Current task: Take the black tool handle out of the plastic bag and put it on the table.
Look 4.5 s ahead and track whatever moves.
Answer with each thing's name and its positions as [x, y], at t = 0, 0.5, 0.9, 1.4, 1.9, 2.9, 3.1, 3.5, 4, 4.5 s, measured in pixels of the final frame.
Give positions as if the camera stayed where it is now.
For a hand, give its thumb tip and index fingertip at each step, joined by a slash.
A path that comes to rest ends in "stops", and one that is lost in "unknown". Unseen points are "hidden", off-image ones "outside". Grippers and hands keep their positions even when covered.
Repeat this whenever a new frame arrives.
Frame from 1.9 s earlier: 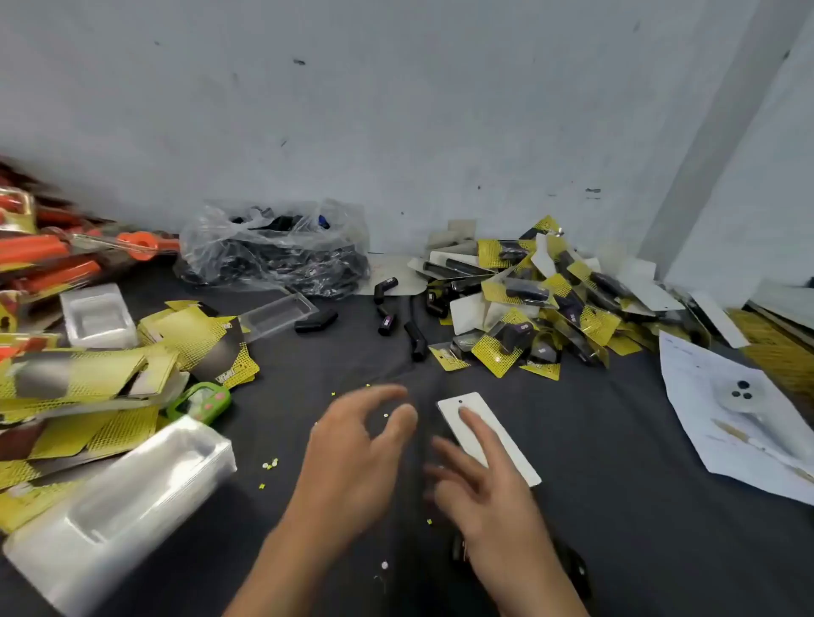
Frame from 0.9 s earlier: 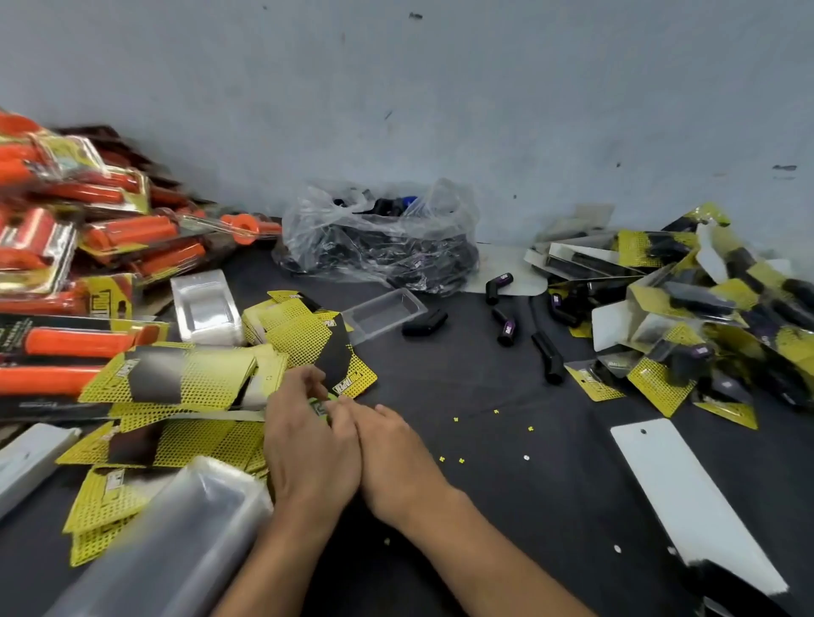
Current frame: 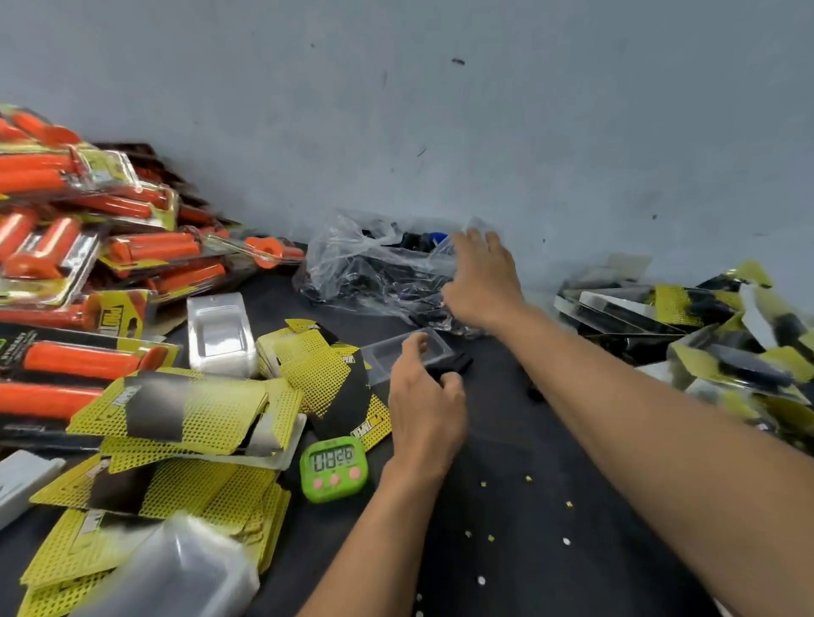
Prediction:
clear plastic bag of black handles: [394, 270] [396, 282] [415, 312] [408, 311] [413, 314] [432, 312] [426, 304] [423, 308] [422, 314] [420, 316]
first handful of black handles: hidden hidden hidden hidden [454, 363] [526, 490] [544, 486] stops
left hand: [444, 375]/[428, 333] [457, 394]/[441, 313] [446, 391]/[427, 366] [466, 404]/[445, 375] [462, 406]/[449, 383] [450, 395]/[456, 363] [470, 392]/[474, 381] [439, 359]/[434, 404] [448, 390]/[432, 346] [452, 388]/[434, 373]
right hand: [458, 285]/[455, 233] [467, 350]/[468, 363] [458, 289]/[465, 284] [441, 358]/[415, 304] [432, 367]/[440, 346] [513, 544]/[485, 432] [495, 365]/[464, 337] [431, 372]/[452, 344] [467, 391]/[445, 354] [461, 335]/[472, 315]

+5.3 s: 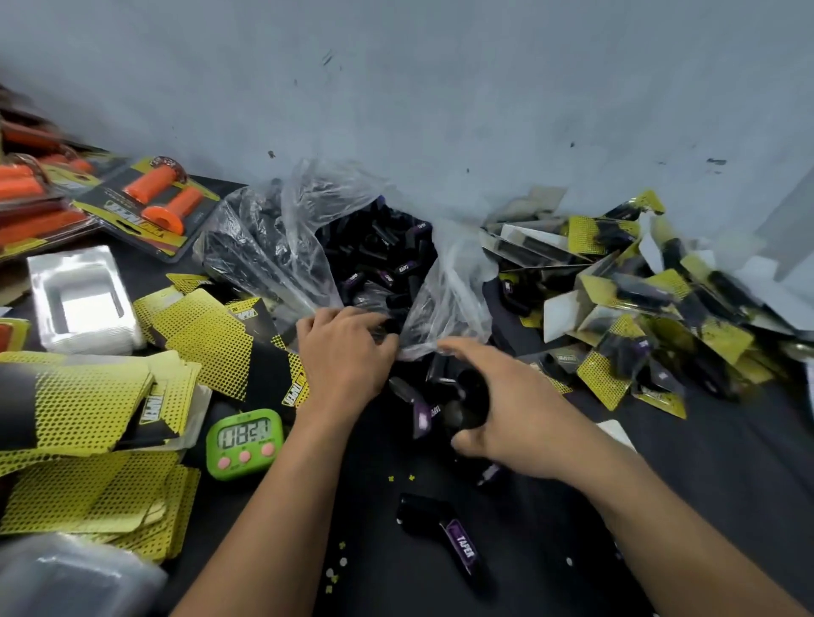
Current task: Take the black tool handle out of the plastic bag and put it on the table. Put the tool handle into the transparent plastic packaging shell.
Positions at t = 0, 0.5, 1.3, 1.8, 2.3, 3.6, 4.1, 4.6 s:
stack of clear packaging shells: [76, 579] [76, 579] [76, 579] [105, 586] [94, 610] outside [209, 586] [294, 565]
stack of yellow and black cards: [79, 402] [79, 402] [79, 402] [79, 402] [52, 396] hidden hidden [244, 388]
second handful of black handles: [443, 401] [438, 438] [425, 448] [413, 467] stops
left hand: [393, 328]/[383, 314] [396, 332]/[396, 326] [388, 477]/[395, 447] outside outside unknown
right hand: [449, 444]/[428, 345] [403, 472]/[404, 381] [415, 519]/[399, 454] [165, 473]/[168, 389] [107, 435]/[69, 435] outside/[152, 505] [257, 591]/[295, 576] [322, 554]/[360, 467]

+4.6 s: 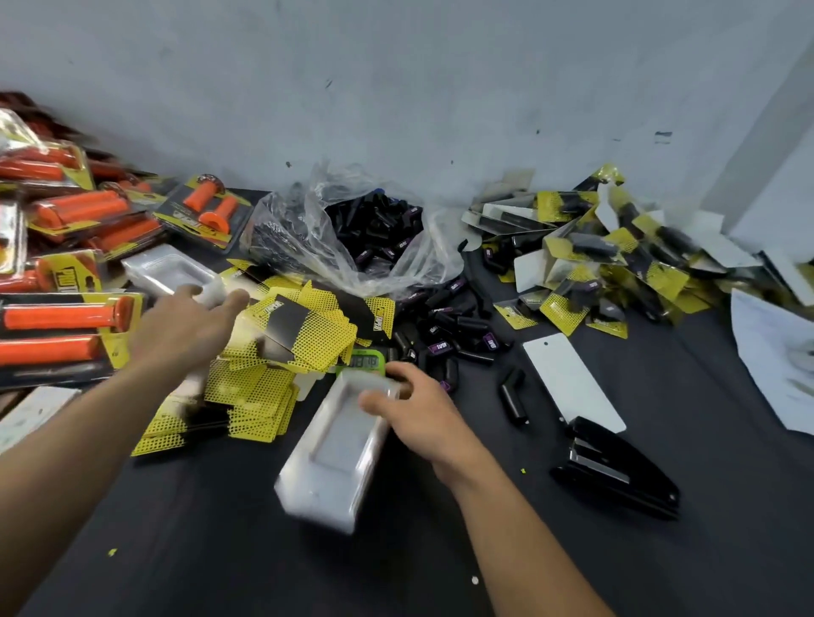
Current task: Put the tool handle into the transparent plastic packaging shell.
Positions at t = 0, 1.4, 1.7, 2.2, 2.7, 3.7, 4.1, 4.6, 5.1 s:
single clear packaging shell: hidden hidden hidden [369, 364] [488, 424] [477, 455] [475, 454] [490, 460] [483, 440]
black angled tool handle: [511, 394] [511, 394] [511, 394] [511, 394] [511, 394] [511, 394] [512, 405] [514, 422] [532, 420]
left hand: [253, 291]/[214, 295] [330, 412]/[329, 394] [340, 394]/[335, 368] [340, 374]/[342, 372] [491, 429]/[475, 370] [440, 403]/[447, 392] [442, 402]/[441, 389] [458, 402]/[447, 376] [452, 391]/[441, 376]
right hand: [358, 399]/[377, 366] [403, 412]/[410, 444] [379, 416]/[394, 437] [400, 386]/[414, 429] [498, 428]/[500, 439] [505, 429]/[506, 456] [527, 411]/[496, 388] [540, 394]/[536, 421] [527, 424]/[532, 397]

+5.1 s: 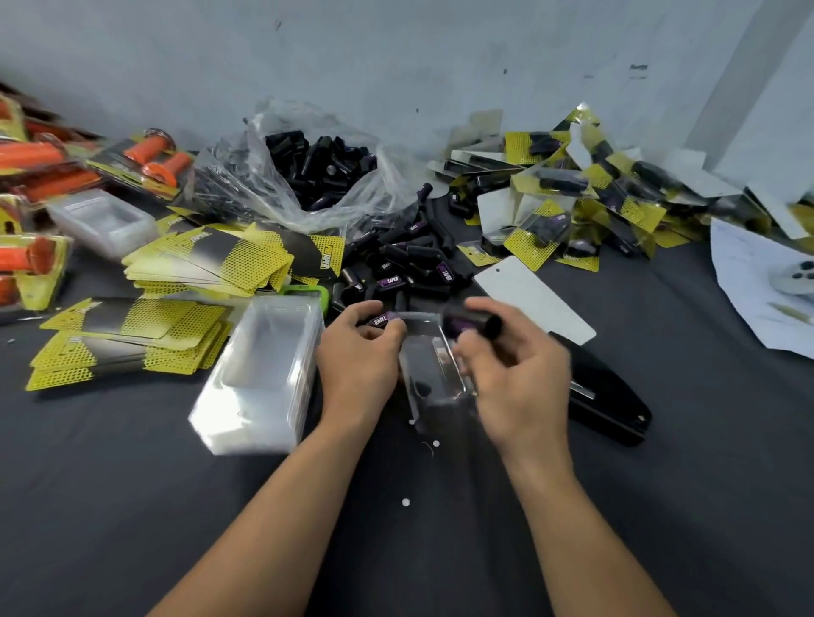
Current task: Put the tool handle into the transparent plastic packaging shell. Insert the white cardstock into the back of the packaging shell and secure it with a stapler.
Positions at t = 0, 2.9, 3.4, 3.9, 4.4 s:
single clear packaging shell: [432, 369] [410, 355] [422, 349] [424, 332] [426, 335]
black angled tool handle: [468, 323] [392, 317] [422, 345] [424, 327] [425, 328]
white card with yellow printed front: hidden [363, 216] [495, 362] [515, 345] [445, 382]
left hand: [397, 318]/[385, 302] [402, 323]/[391, 306] [402, 336]/[377, 297] [406, 338]/[389, 301] [428, 347]/[400, 298]
right hand: [466, 331]/[468, 296] [421, 241]/[394, 229] [526, 394]/[512, 367] [535, 311]/[519, 315] [451, 366]/[460, 309]

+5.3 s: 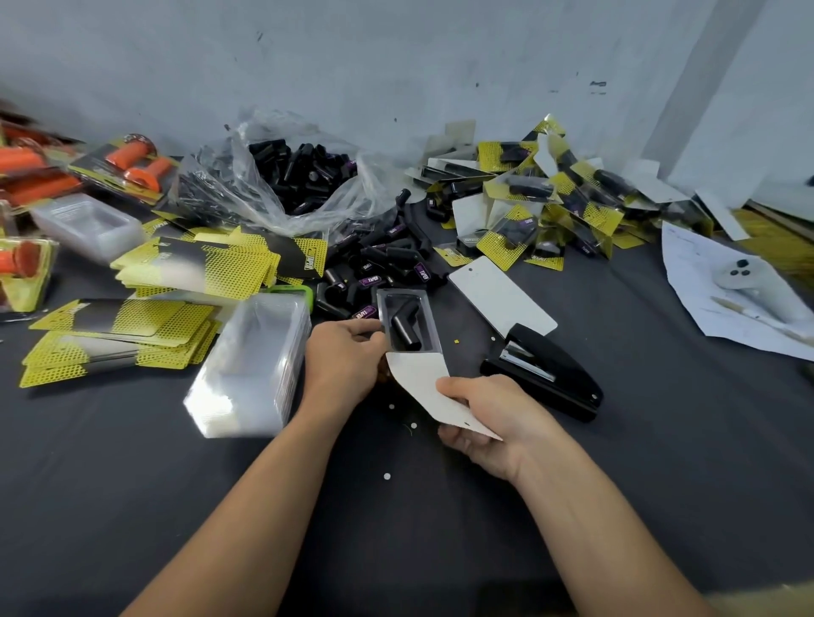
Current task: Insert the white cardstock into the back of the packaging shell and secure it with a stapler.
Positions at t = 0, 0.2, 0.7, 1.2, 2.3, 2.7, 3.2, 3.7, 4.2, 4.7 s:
single clear packaging shell: [410, 333] [409, 333] [407, 329] [412, 322] [403, 364] [415, 365] [430, 327] [387, 353] [411, 345] [397, 338]
black angled tool handle: [406, 324] [405, 323] [405, 320] [410, 317] hidden hidden hidden [388, 343] [406, 339] [391, 333]
white card with yellow printed front: [439, 396] [432, 399] [438, 383] [431, 395] [411, 369] [417, 365] [422, 329] [387, 353] [411, 345] [397, 338]
left hand: [375, 340]/[384, 325] [377, 339]/[381, 325] [377, 341]/[378, 323] [394, 343]/[362, 285] [379, 323]/[377, 308] [375, 320]/[380, 317] [400, 311]/[374, 287] [395, 330]/[403, 310] [413, 326]/[424, 321] [395, 320]/[399, 309]
right hand: [435, 392]/[431, 397] [441, 392]/[427, 384] [447, 388]/[440, 381] [442, 374]/[444, 387] [429, 378]/[428, 406] [443, 398]/[426, 396] [455, 365]/[460, 387] [414, 398]/[424, 366] [444, 387]/[446, 390] [553, 349]/[568, 363]

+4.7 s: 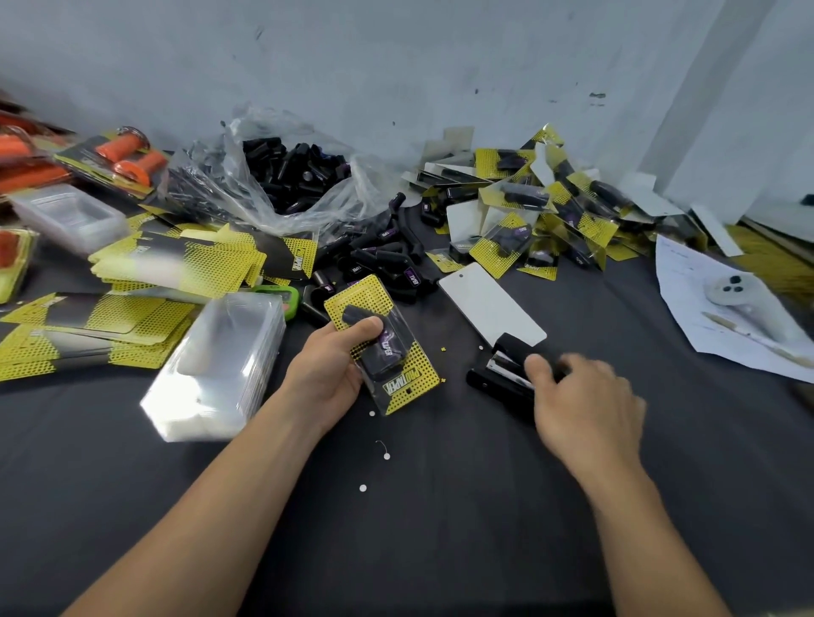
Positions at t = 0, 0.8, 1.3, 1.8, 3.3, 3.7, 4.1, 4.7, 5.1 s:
single clear packaging shell: [382, 343] [357, 309] [362, 306] [365, 309] [358, 321] [361, 321] [373, 357] [394, 352] [402, 358]
black angled tool handle: [375, 338] [352, 310] [356, 311] [358, 315] [353, 317] [359, 320] [366, 348] [380, 351] [388, 361]
white card with yellow printed front: [382, 343] [357, 309] [362, 304] [365, 306] [358, 321] [361, 321] [373, 357] [397, 352] [402, 358]
black stapler: [521, 379] [437, 398] [391, 370] [390, 376] [459, 376] [465, 360] stops
left hand: [380, 325]/[385, 314] [350, 296]/[355, 284] [357, 296]/[368, 284] [361, 302]/[369, 287] [353, 297]/[355, 292] [362, 308]/[374, 300] [342, 290]/[360, 284] [350, 308]/[361, 299] [352, 301]/[373, 294]
right hand: [541, 361]/[556, 375] [417, 444]/[423, 372] [367, 409]/[392, 359] [366, 412]/[397, 363] [435, 354]/[451, 368] [390, 354]/[413, 336] [392, 392]/[398, 410] [414, 374]/[407, 364] [429, 380]/[457, 321]

